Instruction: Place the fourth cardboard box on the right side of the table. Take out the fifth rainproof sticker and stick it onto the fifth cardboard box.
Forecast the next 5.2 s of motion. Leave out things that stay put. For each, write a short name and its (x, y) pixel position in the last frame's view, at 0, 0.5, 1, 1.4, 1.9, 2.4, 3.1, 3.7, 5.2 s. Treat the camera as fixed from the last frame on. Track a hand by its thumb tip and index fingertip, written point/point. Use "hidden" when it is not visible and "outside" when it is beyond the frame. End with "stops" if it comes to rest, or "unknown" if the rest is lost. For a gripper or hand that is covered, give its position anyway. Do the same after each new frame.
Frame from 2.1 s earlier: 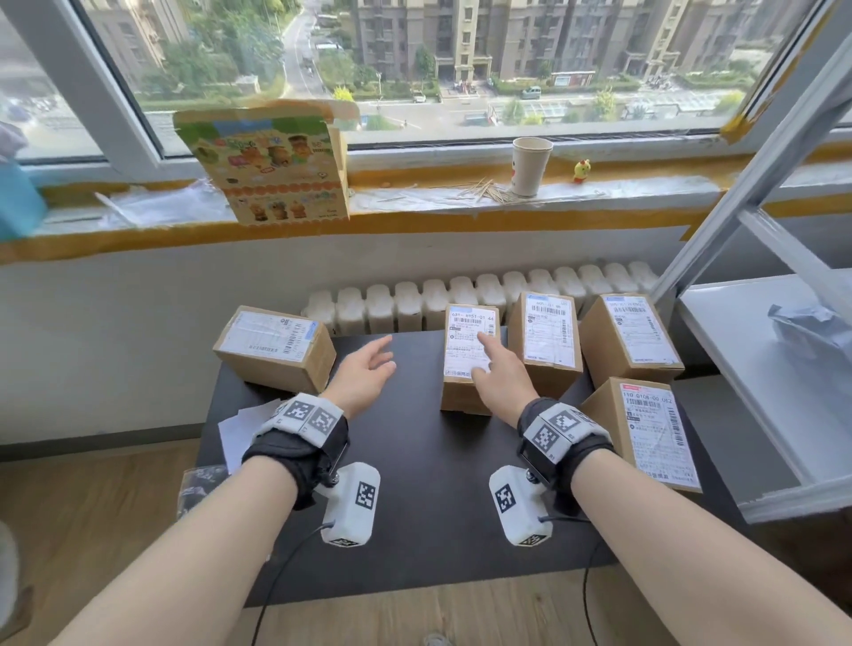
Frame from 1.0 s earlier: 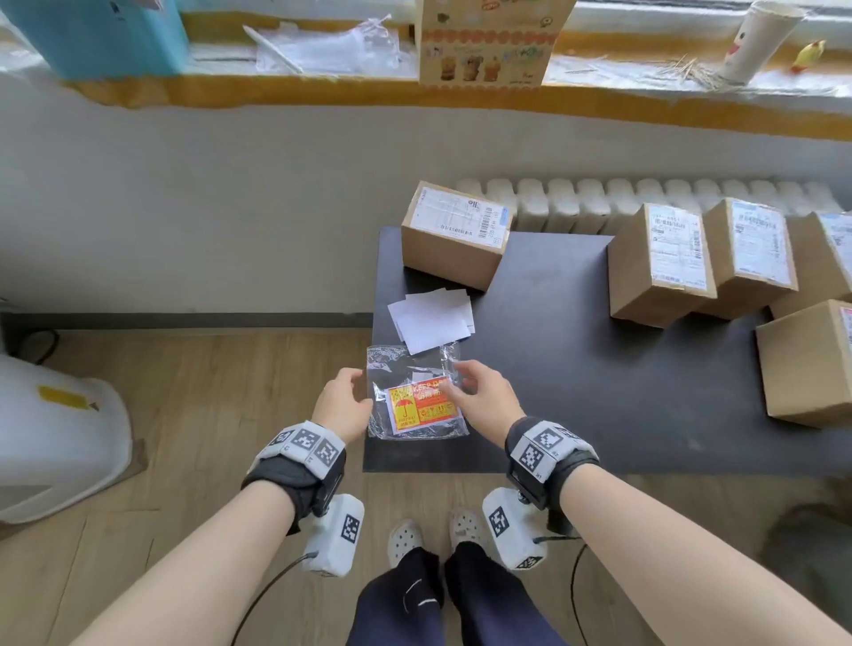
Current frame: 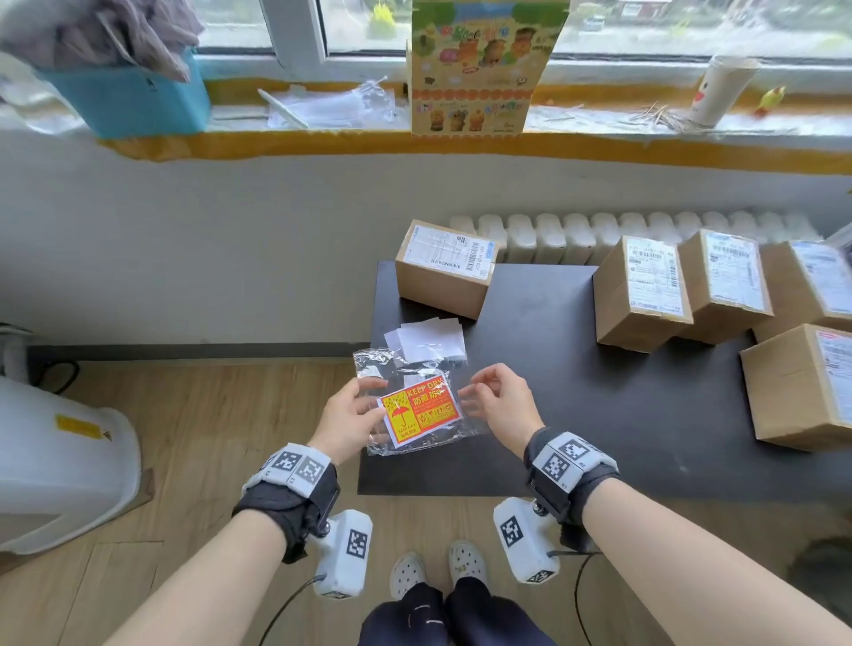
clear plastic bag: (414, 398) (428, 318) (444, 283) (450, 281) (450, 297) (446, 303) (442, 304) (445, 301) (447, 320)
red and yellow keep-dry sticker: (421, 409) (436, 329) (450, 297) (451, 298) (456, 307) (451, 312) (443, 319) (443, 316) (458, 335)
left hand: (382, 408)/(388, 387) (386, 329)/(399, 311) (396, 297)/(413, 278) (398, 296)/(414, 277) (391, 307)/(402, 290) (392, 307)/(403, 291) (400, 304)/(409, 287) (399, 305)/(409, 289) (400, 311)/(413, 297)
right hand: (481, 382)/(473, 382) (516, 317)/(501, 308) (508, 291)/(487, 280) (479, 292)/(481, 278) (490, 309)/(486, 300) (480, 304)/(473, 301) (468, 307)/(461, 311) (475, 304)/(457, 283) (500, 331)/(488, 327)

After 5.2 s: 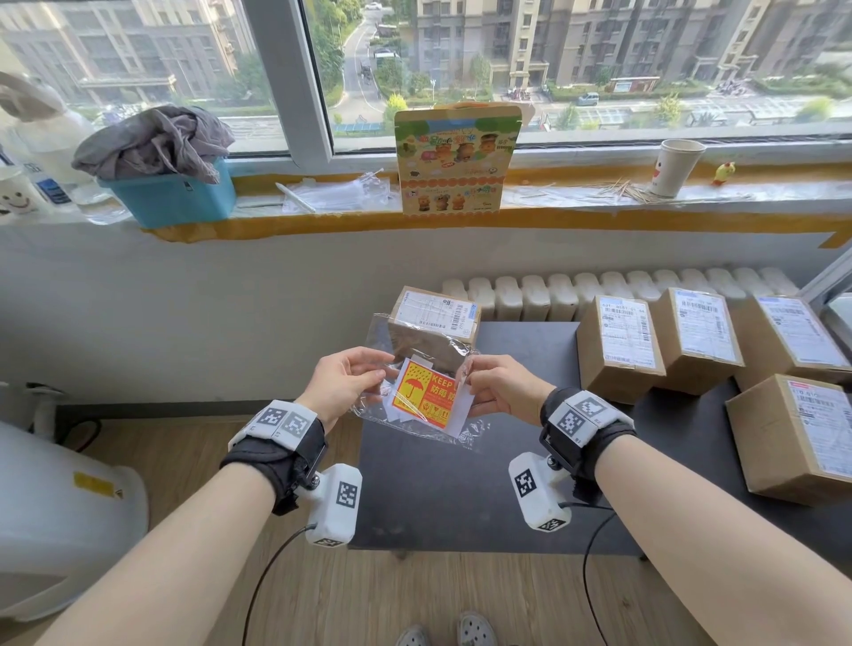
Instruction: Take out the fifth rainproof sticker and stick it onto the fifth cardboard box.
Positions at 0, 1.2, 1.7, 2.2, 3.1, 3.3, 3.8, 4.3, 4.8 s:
clear plastic bag: (421, 381) (430, 385) (427, 387) (414, 391) (426, 454) stops
red and yellow keep-dry sticker: (427, 394) (436, 392) (442, 392) (460, 393) (476, 419) (470, 418) (449, 391) (431, 359) (435, 363)
left hand: (383, 373)/(394, 361) (394, 379)/(405, 368) (390, 381)/(401, 372) (380, 392)/(391, 380) (392, 460)/(380, 444) (381, 459)/(358, 435) (406, 394)/(410, 394) (406, 357)/(412, 361) (428, 346)/(432, 353)
right hand: (472, 390)/(459, 386) (459, 382)/(459, 389) (473, 396)/(475, 385) (477, 402)/(475, 394) (494, 417)/(497, 411) (486, 414)/(489, 407) (471, 381)/(468, 375) (458, 352)/(450, 343) (435, 358)/(431, 353)

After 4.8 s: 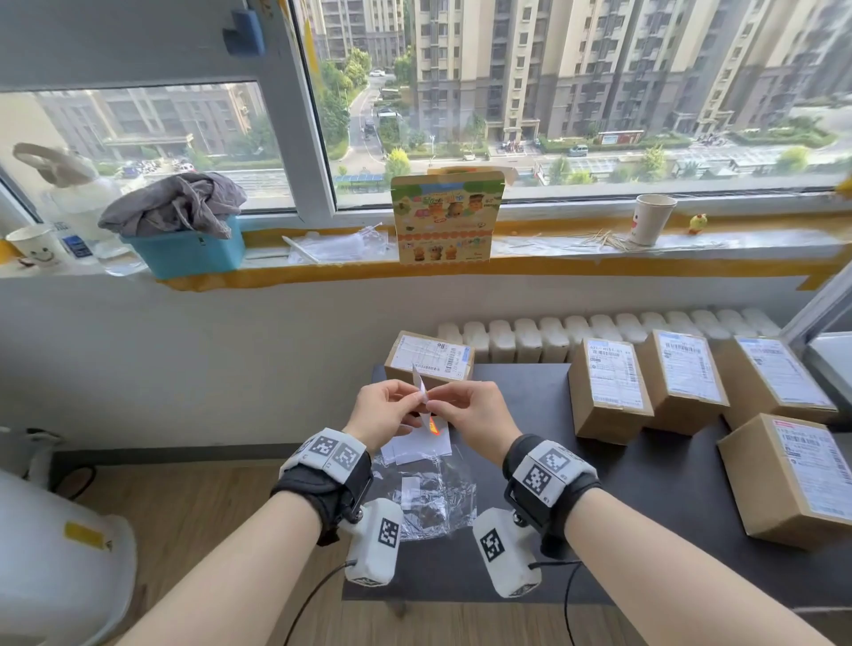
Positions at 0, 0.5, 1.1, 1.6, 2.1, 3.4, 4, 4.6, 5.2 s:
red and yellow keep-dry sticker: (429, 406) (441, 406) (468, 393) (479, 414) (480, 449) (424, 440) (421, 419) (422, 401) (421, 394)
white sticker backing paper: hidden (429, 397) (419, 402) (417, 441) (420, 485) stops
left hand: (422, 390)/(425, 396) (421, 401)/(425, 405) (398, 412)/(399, 410) (393, 451)/(395, 449) (389, 496)/(390, 493) (409, 433)/(403, 434) (402, 418)/(396, 406) (403, 394)/(398, 393) (407, 384)/(400, 385)
right hand: (428, 402)/(424, 397) (445, 404)/(444, 406) (488, 393)/(485, 393) (504, 416)/(499, 418) (503, 453)/(499, 455) (444, 438)/(459, 436) (439, 419)/(442, 419) (442, 402)/(443, 404) (438, 395)/(439, 400)

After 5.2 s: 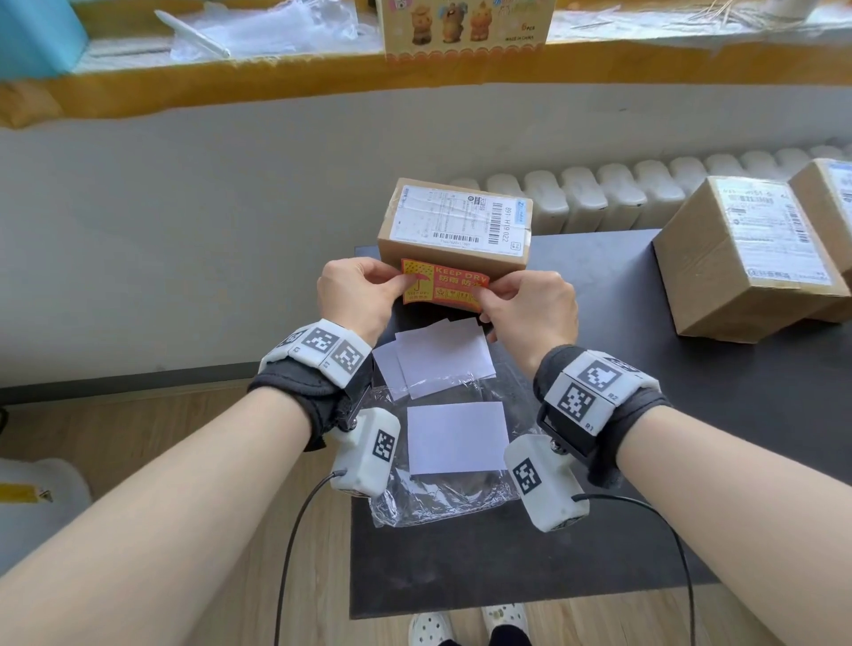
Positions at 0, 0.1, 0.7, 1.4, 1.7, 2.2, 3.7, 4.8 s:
cardboard box with shipping label: (455, 240) (455, 240) (455, 240) (455, 240) (454, 233) (459, 214) (732, 387) (739, 376)
red and yellow keep-dry sticker: (445, 285) (445, 284) (454, 274) (450, 272) (448, 268) (455, 253) (678, 367) (668, 362)
left hand: (419, 270)/(407, 272) (419, 268)/(407, 272) (427, 261)/(418, 262) (413, 271)/(370, 255) (434, 281)/(404, 243) (428, 269)/(399, 220) (650, 420)/(593, 383) (694, 441)/(642, 338)
right hand: (474, 284)/(474, 293) (472, 282)/(472, 293) (482, 273)/(481, 292) (487, 285)/(539, 268) (484, 279)/(515, 257) (494, 266)/(517, 243) (703, 453)/(705, 384) (673, 472)/(692, 329)

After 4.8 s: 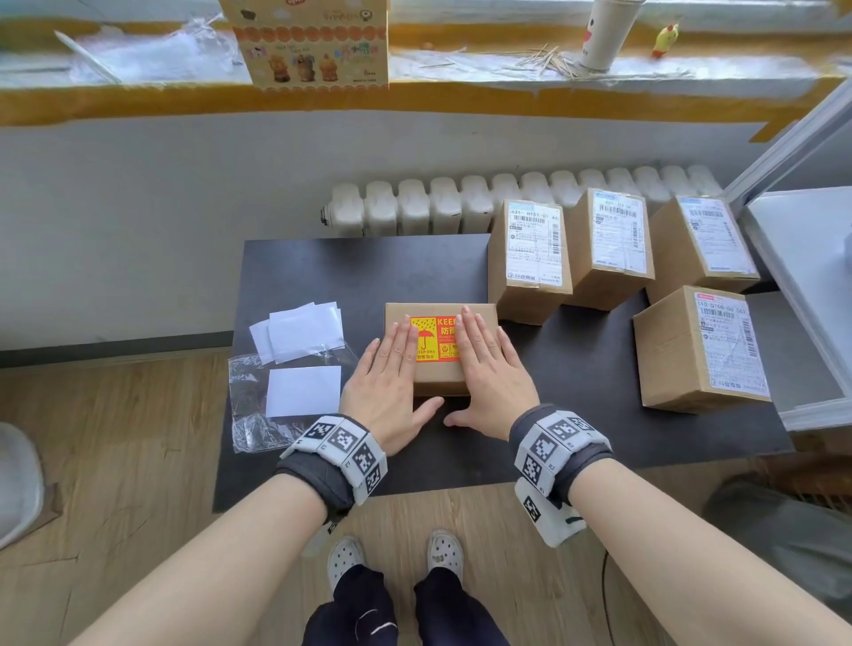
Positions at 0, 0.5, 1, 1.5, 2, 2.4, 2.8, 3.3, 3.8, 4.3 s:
cardboard box with shipping label: (441, 348) (440, 348) (444, 348) (444, 348) (439, 351) (444, 345) (440, 350) (437, 346) (409, 275) (416, 255)
red and yellow keep-dry sticker: (435, 338) (440, 339) (446, 339) (446, 342) (440, 347) (445, 340) (444, 344) (440, 345) (410, 294) (417, 284)
left hand: (443, 391)/(416, 322) (432, 400)/(424, 345) (420, 342)/(401, 296) (420, 322)/(413, 301) (419, 310)/(408, 315) (429, 340)/(425, 301) (409, 346)/(394, 303) (382, 317)/(389, 317) (349, 258)/(354, 250) (362, 268)/(360, 247)
right hand: (442, 413)/(456, 316) (455, 421)/(457, 325) (458, 357)/(475, 305) (467, 328)/(468, 302) (459, 313)/(463, 318) (461, 335)/(459, 300) (469, 344)/(483, 304) (485, 341)/(487, 324) (446, 293)/(459, 273) (452, 285)/(463, 260)

